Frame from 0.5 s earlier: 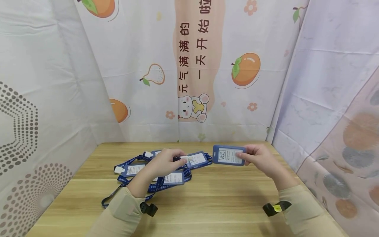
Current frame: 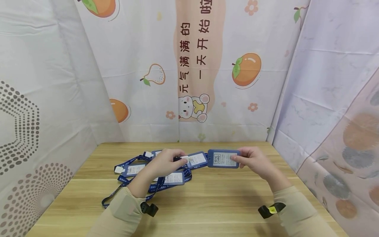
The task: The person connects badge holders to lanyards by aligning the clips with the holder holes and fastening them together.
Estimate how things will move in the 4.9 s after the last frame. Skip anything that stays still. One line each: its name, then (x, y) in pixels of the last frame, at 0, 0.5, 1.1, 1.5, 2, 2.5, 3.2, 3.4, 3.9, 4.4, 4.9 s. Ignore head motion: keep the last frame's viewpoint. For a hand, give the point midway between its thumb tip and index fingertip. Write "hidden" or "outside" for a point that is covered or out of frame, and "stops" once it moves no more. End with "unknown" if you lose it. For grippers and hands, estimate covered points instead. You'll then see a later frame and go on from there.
blue badge holder: (224, 159) (216, 161) (212, 162) (212, 162) (211, 163) (212, 165) (210, 166) (210, 165) (195, 177) (197, 179) (206, 181)
blue lanyard with white clip: (152, 191) (155, 189) (157, 188) (157, 188) (158, 187) (160, 187) (160, 186) (160, 187) (160, 187) (162, 186) (139, 188)
left hand: (191, 160) (192, 162) (195, 163) (195, 164) (195, 167) (197, 168) (197, 167) (196, 167) (193, 167) (195, 167) (209, 168)
right hand: (237, 160) (230, 162) (225, 162) (224, 162) (223, 164) (224, 166) (222, 166) (222, 166) (223, 165) (225, 163) (236, 160)

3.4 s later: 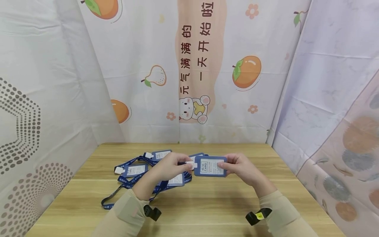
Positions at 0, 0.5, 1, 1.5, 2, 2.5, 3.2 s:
blue badge holder: (210, 167) (196, 178) (197, 180) (206, 182) (224, 179) (210, 188) (199, 203)
blue lanyard with white clip: (160, 188) (160, 187) (162, 186) (140, 189) (202, 194) (191, 201) (184, 217)
left hand: (196, 168) (193, 168) (195, 168) (209, 169) (224, 166) (205, 178) (187, 198)
right hand: (223, 167) (223, 166) (225, 165) (236, 161) (246, 156) (236, 164) (223, 176)

